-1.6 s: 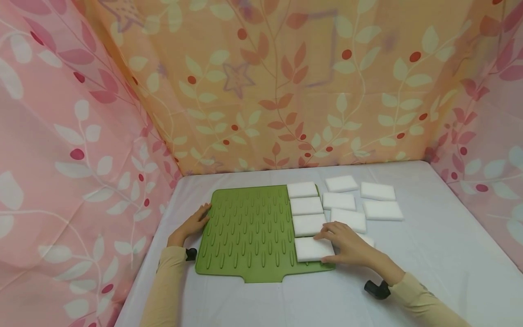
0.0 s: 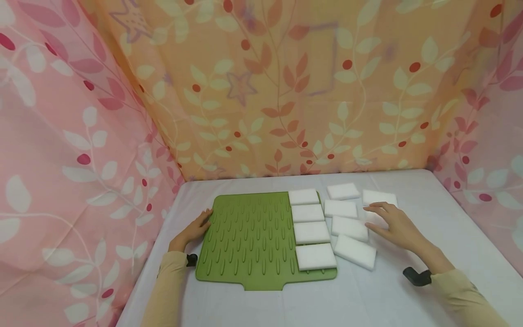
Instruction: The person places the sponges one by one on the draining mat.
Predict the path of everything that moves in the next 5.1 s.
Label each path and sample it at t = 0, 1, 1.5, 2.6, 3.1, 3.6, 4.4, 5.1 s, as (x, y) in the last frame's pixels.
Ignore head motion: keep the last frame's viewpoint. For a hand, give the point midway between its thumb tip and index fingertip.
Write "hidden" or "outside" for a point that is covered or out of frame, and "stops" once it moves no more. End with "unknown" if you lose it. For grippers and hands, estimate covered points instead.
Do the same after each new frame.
white rectangular sponge: (378, 219) (378, 219) (378, 219) (384, 219) (384, 217) (388, 213) (367, 202) (343, 202)
right hand: (367, 219) (387, 217) (387, 218) (389, 222) (390, 221) (393, 215) (372, 204) (346, 202)

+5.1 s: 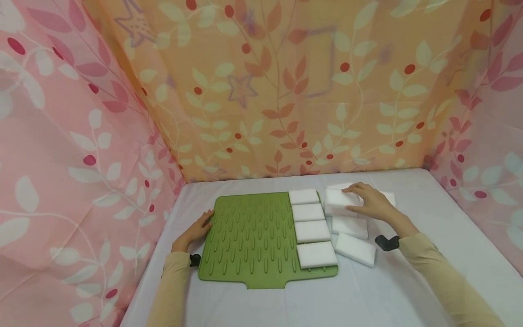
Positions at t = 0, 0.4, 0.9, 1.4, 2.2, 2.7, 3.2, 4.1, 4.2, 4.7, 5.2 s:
white rectangular sponge: (343, 199) (330, 198) (315, 197) (299, 197) (279, 196) (275, 197) stops
right hand: (345, 201) (332, 199) (317, 200) (300, 198) (279, 197) (274, 198) (272, 200) (276, 194) (279, 193) (296, 186) (317, 181)

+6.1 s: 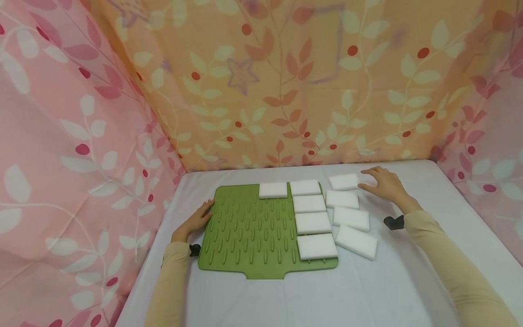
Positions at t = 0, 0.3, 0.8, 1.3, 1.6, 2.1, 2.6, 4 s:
white rectangular sponge: (382, 190) (382, 190) (382, 190) (382, 190) (383, 189) (382, 183) (372, 177) (328, 176)
right hand: (362, 179) (371, 182) (383, 187) (389, 192) (391, 191) (390, 185) (380, 179) (334, 178)

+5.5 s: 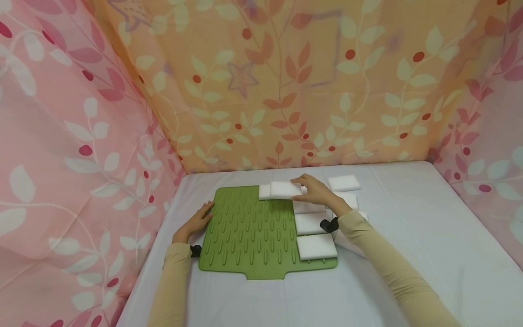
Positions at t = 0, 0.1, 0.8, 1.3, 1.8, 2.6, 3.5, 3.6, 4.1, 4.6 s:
white rectangular sponge: (287, 190) (284, 191) (275, 202) (274, 207) stops
right hand: (290, 191) (289, 192) (279, 202) (277, 207) (277, 207) (302, 189) (337, 182) (339, 181) (346, 181) (347, 182)

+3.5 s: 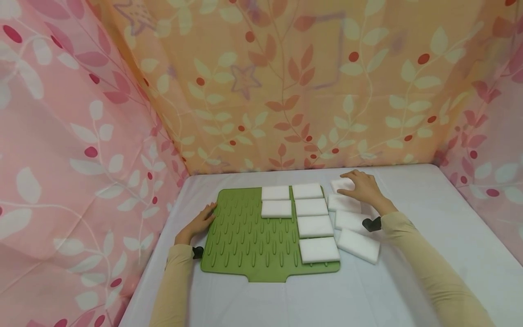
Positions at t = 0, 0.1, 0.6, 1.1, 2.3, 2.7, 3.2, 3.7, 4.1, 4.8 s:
white rectangular sponge: (345, 185) (345, 185) (345, 185) (346, 186) (347, 185) (346, 181) (341, 174) (334, 174) (325, 176) (309, 185)
right hand: (340, 184) (342, 184) (349, 183) (350, 185) (351, 184) (351, 181) (346, 176) (338, 176) (330, 178) (313, 186)

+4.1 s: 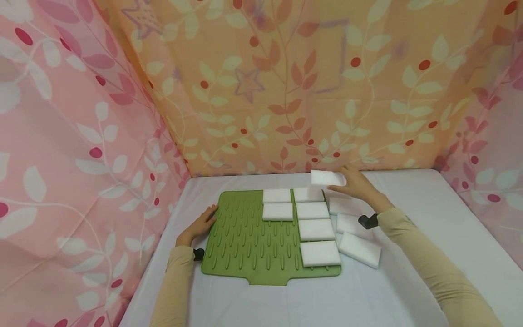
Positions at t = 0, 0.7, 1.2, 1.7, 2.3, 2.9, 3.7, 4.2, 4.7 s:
white rectangular sponge: (327, 179) (311, 188) (299, 199) (288, 210) (280, 220) (278, 228) stops
right hand: (331, 181) (314, 189) (302, 201) (292, 211) (284, 221) (280, 229) (281, 231) (287, 225) (302, 215)

